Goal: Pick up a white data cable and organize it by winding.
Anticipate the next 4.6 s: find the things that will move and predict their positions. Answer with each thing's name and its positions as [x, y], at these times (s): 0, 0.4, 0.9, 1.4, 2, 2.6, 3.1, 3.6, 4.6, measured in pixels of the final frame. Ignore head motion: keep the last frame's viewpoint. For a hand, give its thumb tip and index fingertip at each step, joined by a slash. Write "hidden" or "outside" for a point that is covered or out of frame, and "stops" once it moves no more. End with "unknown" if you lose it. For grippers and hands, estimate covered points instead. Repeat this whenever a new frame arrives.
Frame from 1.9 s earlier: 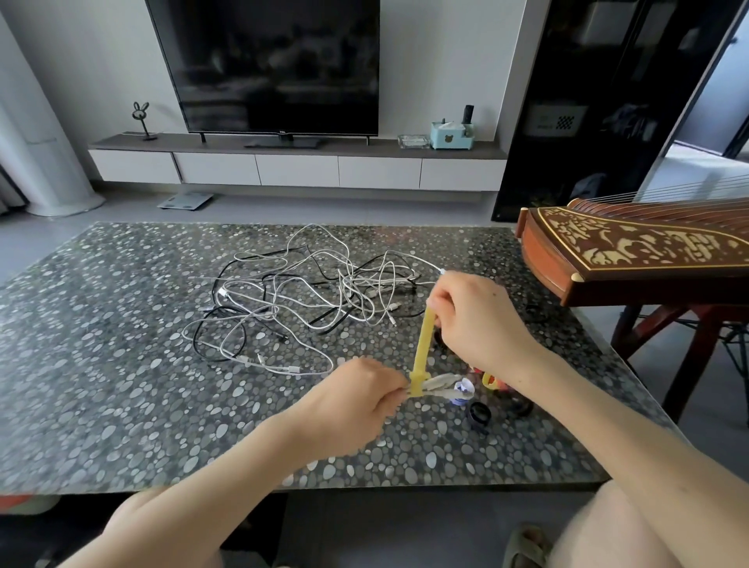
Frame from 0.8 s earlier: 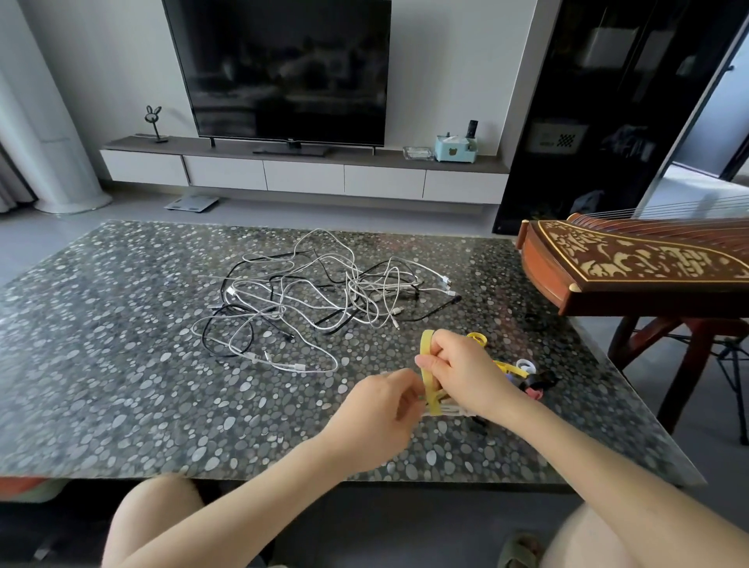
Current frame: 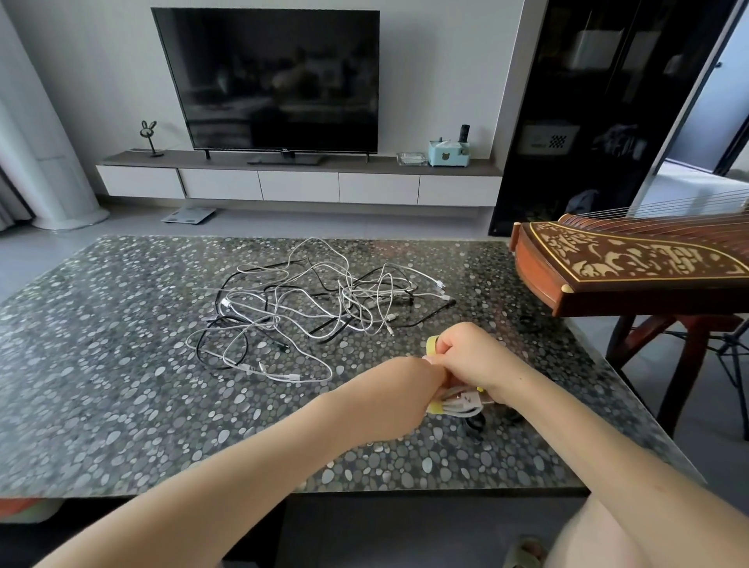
white data cable: [451, 402] [447, 383] [433, 388] [390, 395] [415, 345] [422, 372] [391, 361] [398, 369] [402, 342]
yellow velcro cable tie: [432, 349] [440, 363] [423, 399] [405, 362] [409, 354] [414, 345] [414, 344] [410, 343] [407, 342]
left hand: [420, 382]/[433, 383] [419, 381]/[415, 391] [418, 398]/[410, 410] [389, 365]/[398, 377] [389, 365]/[391, 384] [409, 364]/[404, 388] [405, 343]/[415, 366] [411, 353]/[422, 371] [404, 355]/[398, 356]
right hand: [423, 359]/[446, 366] [431, 372]/[444, 376] [423, 396]/[420, 400] [415, 368]/[413, 369] [397, 353]/[397, 388] [414, 314]/[411, 346] [418, 342]/[397, 351] [398, 339]/[393, 358] [419, 354]/[404, 356]

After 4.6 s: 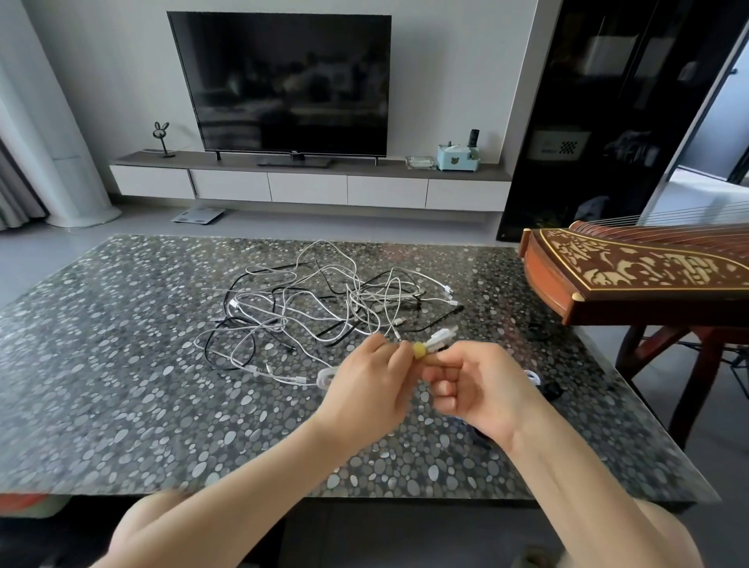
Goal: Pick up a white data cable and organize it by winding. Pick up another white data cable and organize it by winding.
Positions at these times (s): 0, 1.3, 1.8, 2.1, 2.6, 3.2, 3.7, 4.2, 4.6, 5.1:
white data cable: [415, 351] [419, 356] [276, 399] [106, 407] [76, 422] [93, 417] stops
yellow velcro cable tie: [419, 350] hidden [297, 378] [132, 379] [122, 387] [109, 397] stops
long white data cable: hidden hidden hidden hidden [310, 382] [310, 333] [336, 209] [288, 123] [250, 60] [292, 212]
left hand: [413, 362]/[407, 363] [397, 359]/[397, 383] [297, 387]/[296, 405] [124, 394]/[123, 410] [162, 376]/[156, 365] [317, 339]/[319, 331] [262, 188]/[276, 206] [234, 216]/[247, 231] [144, 110]/[222, 124] [200, 212]/[241, 229]
right hand: [429, 361]/[414, 363] [403, 361]/[400, 375] [305, 378]/[308, 387] [309, 405]/[303, 412] [311, 377]/[315, 358] [317, 329]/[319, 330] [389, 251]/[386, 277] [326, 117]/[318, 135] [300, 63]/[293, 95] [337, 258]/[325, 258]

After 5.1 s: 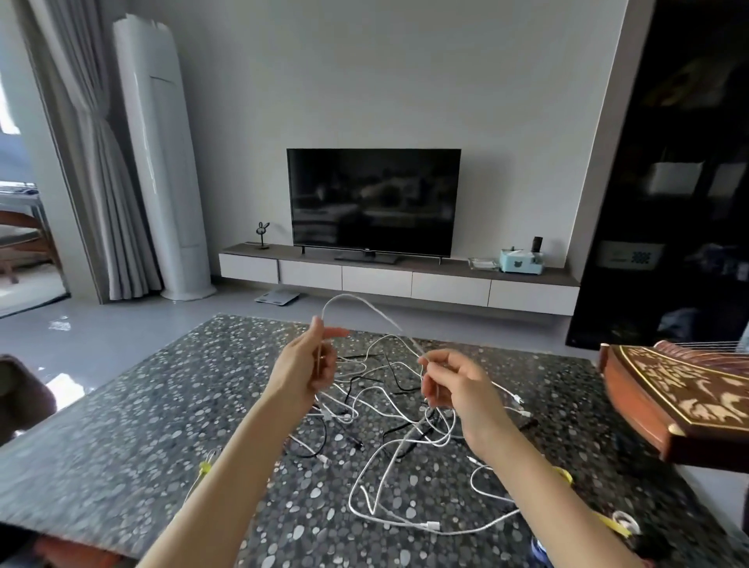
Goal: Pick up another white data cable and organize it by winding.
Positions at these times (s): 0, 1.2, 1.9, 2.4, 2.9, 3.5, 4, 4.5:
long white data cable: [392, 324] [388, 455] [411, 430] [402, 426] [381, 408] [355, 254] [418, 323] [417, 318]
left hand: [323, 320]/[349, 334] [364, 349]/[364, 363] [416, 408]/[431, 424] [416, 417]/[433, 427] [390, 357]/[396, 381] [363, 252]/[376, 270] [438, 316]/[428, 345] [420, 311]/[433, 339]
right hand: [426, 367]/[416, 366] [432, 476]/[430, 494] [411, 364]/[411, 369] [413, 372]/[416, 374] [416, 385]/[405, 378] [478, 341]/[471, 352] [433, 300]/[440, 312] [417, 274]/[418, 292]

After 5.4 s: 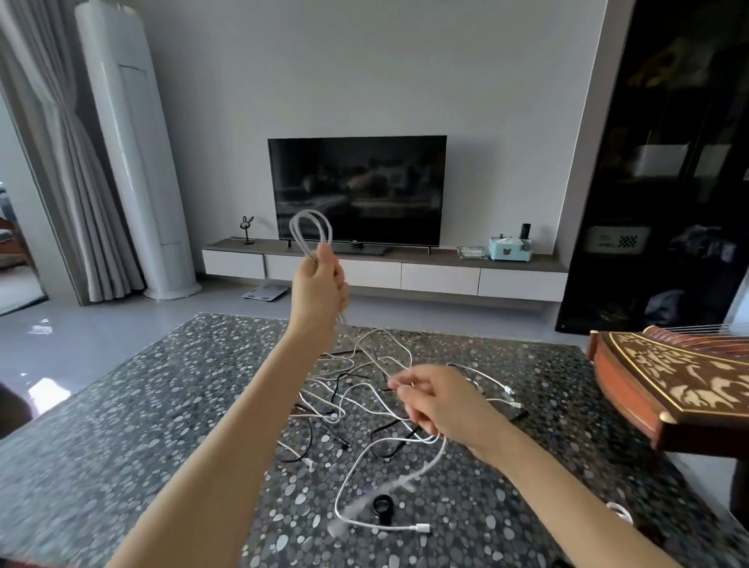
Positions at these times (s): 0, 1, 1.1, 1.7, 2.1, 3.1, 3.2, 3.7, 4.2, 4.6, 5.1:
long white data cable: [322, 263] [416, 374] [416, 375] [428, 394] [417, 393] [443, 441] [449, 440] [497, 528] [476, 513] [496, 545] [460, 520]
purple velcro cable tie: outside outside outside outside outside outside outside outside outside outside [496, 512]
left hand: [325, 243]/[331, 271] [430, 372]/[421, 398] [423, 366]/[420, 396] [442, 368]/[458, 387] [428, 367]/[437, 387] [448, 401]/[475, 473] [440, 406]/[470, 474] [489, 517]/[484, 550] [472, 510]/[474, 539] outside [484, 507]/[481, 516]
right hand: [396, 389]/[384, 387] [429, 323]/[427, 338] [433, 325]/[431, 342] [434, 318]/[437, 336] [436, 351]/[438, 345] [450, 430]/[465, 449] [453, 440]/[477, 439] [487, 512]/[488, 527] [519, 540]/[517, 517] outside outside

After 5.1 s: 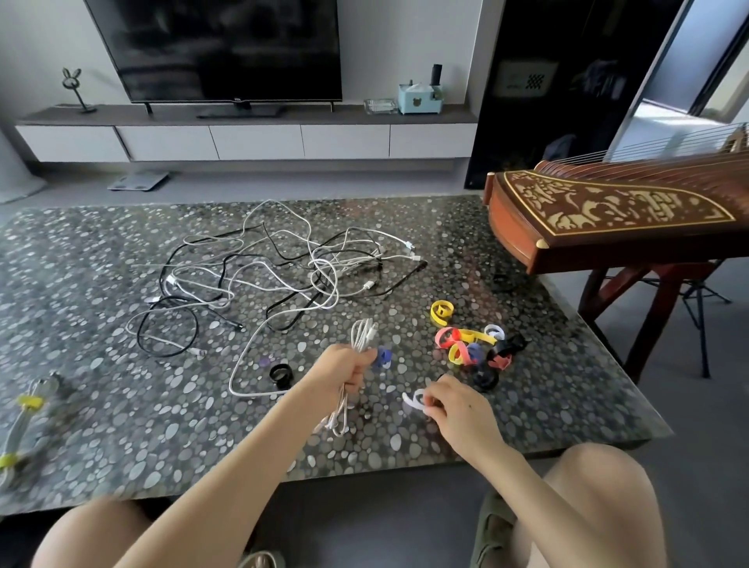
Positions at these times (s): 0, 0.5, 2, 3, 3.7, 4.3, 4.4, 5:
long white data cable: [352, 369] [342, 383] [327, 324] [348, 327] [387, 398] [381, 414] [378, 409] [375, 408]
purple velcro cable tie: [384, 355] [385, 351] [399, 282] [337, 357] [368, 377] [364, 393] [359, 390] [355, 398]
left hand: [376, 353]/[371, 362] [378, 346]/[367, 362] [337, 304]/[346, 345] [322, 298]/[333, 324] [366, 361]/[363, 386] [362, 373]/[353, 400] [359, 369]/[352, 396] [357, 373]/[343, 405]
right hand: [424, 401]/[425, 402] [383, 343]/[371, 336] [405, 288]/[392, 285] [341, 393]/[345, 405] [386, 342]/[385, 334] [374, 350]/[383, 357] [370, 349]/[377, 357] [358, 359]/[360, 370]

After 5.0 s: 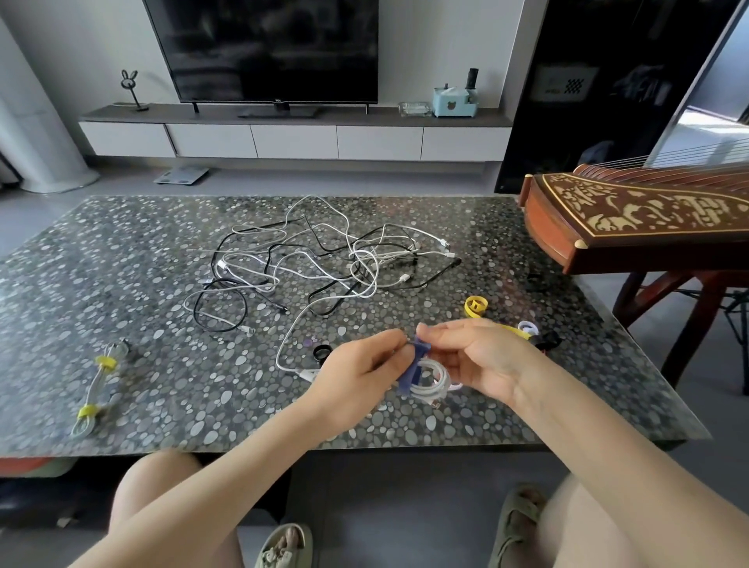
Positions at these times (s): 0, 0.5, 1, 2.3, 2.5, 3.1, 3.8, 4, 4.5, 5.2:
long white data cable: [425, 379] [426, 368] [426, 358] [428, 337] [401, 366] [403, 375] [388, 371] [394, 365] [375, 354] [398, 309]
purple velcro cable tie: [413, 364] [402, 346] [406, 341] [419, 336] [416, 339] [417, 326] [399, 324] [399, 317] [379, 315] [393, 329]
left hand: [408, 347]/[395, 374] [406, 375]/[399, 405] [401, 359]/[410, 381] [420, 320]/[415, 317] [411, 315]/[411, 332] [400, 321]/[407, 322] [380, 316]/[393, 329] [382, 311]/[390, 325] [385, 318]/[383, 320] [368, 318]/[376, 329]
right hand: [411, 333]/[412, 345] [377, 288]/[390, 308] [393, 339]/[395, 317] [428, 318]/[405, 320] [424, 337]/[401, 319] [423, 317]/[413, 329] [406, 312]/[414, 321] [415, 311]/[410, 319] [398, 306]/[396, 309] [392, 326]/[388, 355]

